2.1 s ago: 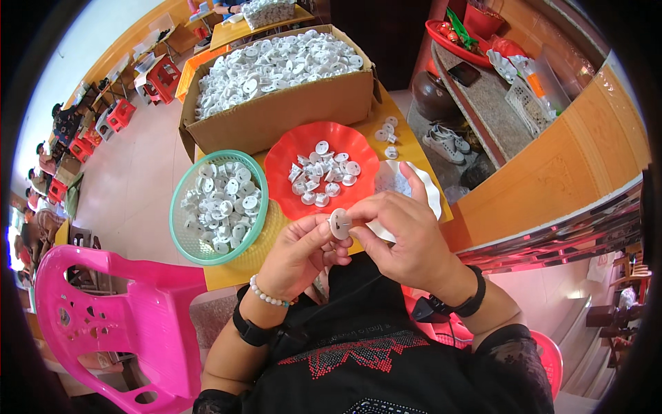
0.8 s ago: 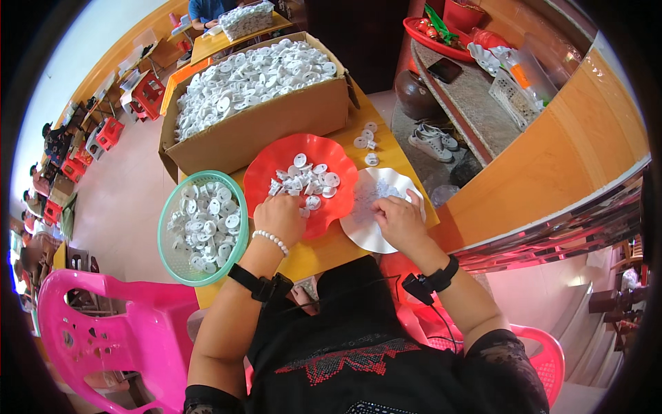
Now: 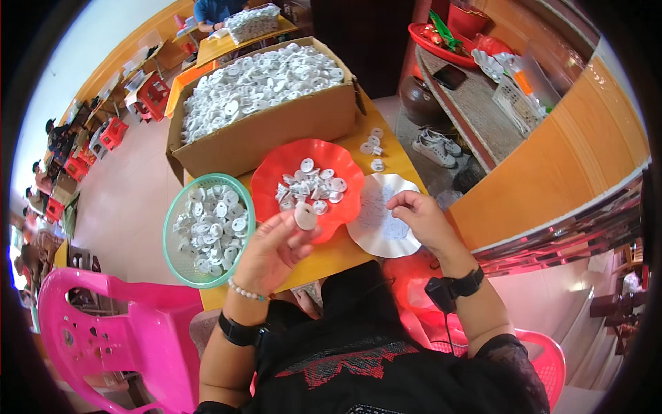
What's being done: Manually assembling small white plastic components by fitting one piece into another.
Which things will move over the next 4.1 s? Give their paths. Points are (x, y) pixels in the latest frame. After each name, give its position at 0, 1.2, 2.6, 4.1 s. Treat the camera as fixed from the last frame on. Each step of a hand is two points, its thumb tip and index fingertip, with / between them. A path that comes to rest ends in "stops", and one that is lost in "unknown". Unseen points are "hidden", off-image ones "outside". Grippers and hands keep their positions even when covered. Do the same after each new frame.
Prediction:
white round plastic component: (305, 216) (338, 255) (294, 228) hidden
white round plastic component: (320, 207) (320, 207) hidden (297, 205)
left hand: (290, 216)/(301, 209) (320, 240)/(336, 243) (271, 223)/(285, 220) (296, 214)/(298, 205)
right hand: (394, 211)/(386, 208) (346, 249)/(339, 243) (355, 228)/(357, 227) (392, 214)/(391, 209)

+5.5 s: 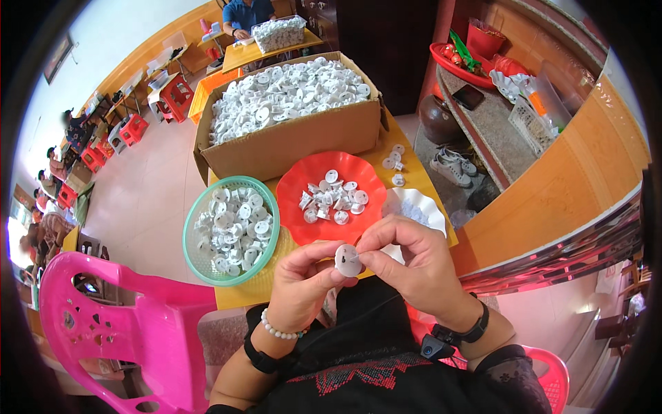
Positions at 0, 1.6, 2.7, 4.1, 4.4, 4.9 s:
left hand: (338, 275)/(339, 243) (347, 274)/(346, 245) (345, 272)/(345, 244) (344, 219)/(341, 211) (338, 215)/(335, 211) (327, 252)/(341, 226)
right hand: (366, 257)/(364, 251) (374, 258)/(370, 258) (367, 257)/(370, 257) (406, 230)/(407, 227) (409, 226)/(409, 224) (411, 223)/(410, 220)

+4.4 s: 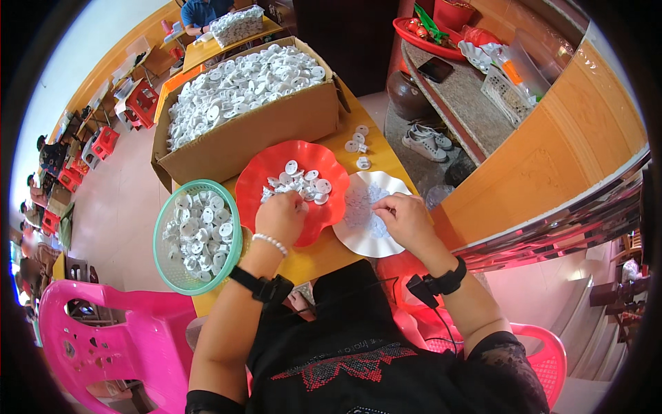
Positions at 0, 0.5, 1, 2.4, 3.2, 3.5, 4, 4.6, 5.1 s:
white round plastic component: hidden (299, 244) (308, 267) (303, 264) hidden hidden hidden hidden hidden
white round plastic component: hidden (268, 215) (268, 215) (268, 215) (268, 215) (275, 213) (285, 209) (319, 260) (327, 266)
left hand: (302, 207)/(299, 203) (282, 254)/(295, 223) (294, 275)/(307, 243) (291, 273)/(301, 246) (232, 242)/(223, 222) (289, 212)/(286, 205) (282, 209)/(283, 203) (301, 268)/(318, 244) (326, 283)/(322, 250)
right hand: (378, 211)/(378, 208) (375, 210)/(373, 207) (322, 264)/(322, 259) (318, 265)/(316, 262) (384, 232)/(387, 221) (381, 221)/(384, 220) (381, 216)/(379, 211) (354, 260)/(351, 258) (351, 267)/(353, 266)

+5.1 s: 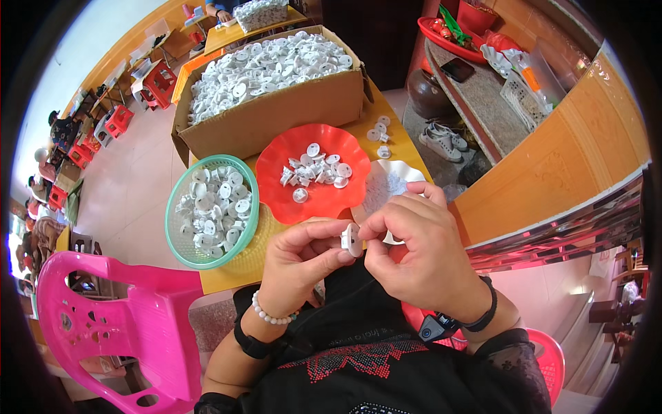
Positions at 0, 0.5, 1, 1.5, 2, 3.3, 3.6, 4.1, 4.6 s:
white round plastic component: (352, 240) (342, 235) (336, 238) (313, 229) hidden hidden hidden hidden hidden
white round plastic component: (300, 195) (300, 195) (300, 195) (300, 195) (300, 195) (335, 242) (341, 245) stops
left hand: (347, 259)/(346, 225) (336, 252)/(337, 217) (337, 252)/(338, 221) (317, 242)/(318, 213) (274, 214)/(270, 195) (319, 251)/(328, 224) (327, 255)/(335, 230) (327, 251)/(335, 229) (329, 256)/(339, 233)
right hand: (375, 242)/(379, 240) (368, 239)/(371, 235) (360, 237)/(363, 234) (348, 234)/(350, 229) (398, 213)/(402, 208) (362, 244)/(357, 239) (361, 245)/(358, 246) (360, 246)/(349, 234) (358, 241)/(358, 242)

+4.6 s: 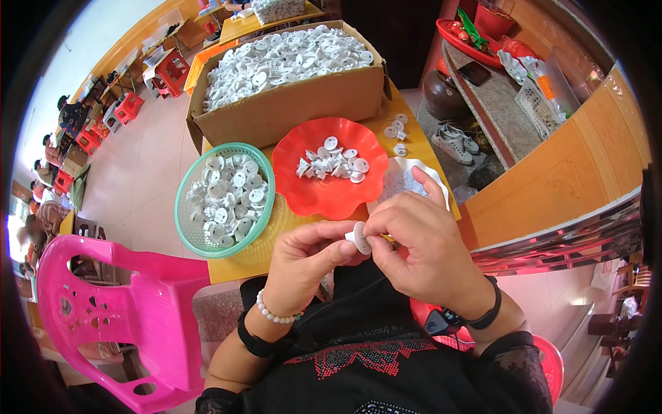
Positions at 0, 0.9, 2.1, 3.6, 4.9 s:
left hand: (348, 248)/(359, 225) (313, 197)/(314, 178) (325, 220)/(335, 198) (323, 218)/(340, 213) (329, 222)/(343, 218)
right hand: (380, 234)/(380, 235) (410, 209)/(413, 205) (426, 198)/(420, 195) (363, 225)/(363, 219) (362, 225)/(364, 221)

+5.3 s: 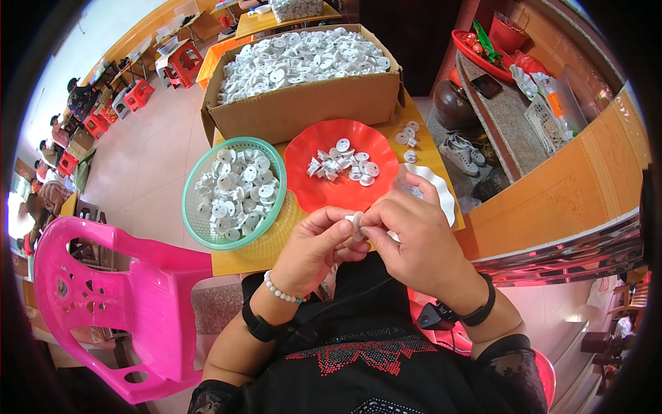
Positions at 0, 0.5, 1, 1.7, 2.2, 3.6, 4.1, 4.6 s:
white round plastic component: (357, 226) (326, 208) hidden hidden hidden hidden hidden hidden
white round plastic component: hidden hidden hidden hidden (350, 189) (358, 228) stops
left hand: (343, 221)/(355, 219) (316, 210)/(326, 199) (330, 196)/(328, 173) (356, 189)/(349, 188) (347, 194)/(347, 185) (348, 243)/(351, 215) (348, 239)/(350, 212) (344, 237)/(346, 210)
right hand: (374, 230)/(376, 226) (381, 218)/(383, 210) (419, 211)/(423, 209) (422, 203)/(423, 202) (425, 201)/(429, 201) (380, 232)/(385, 228) (378, 230)/(384, 225) (377, 229)/(379, 225)

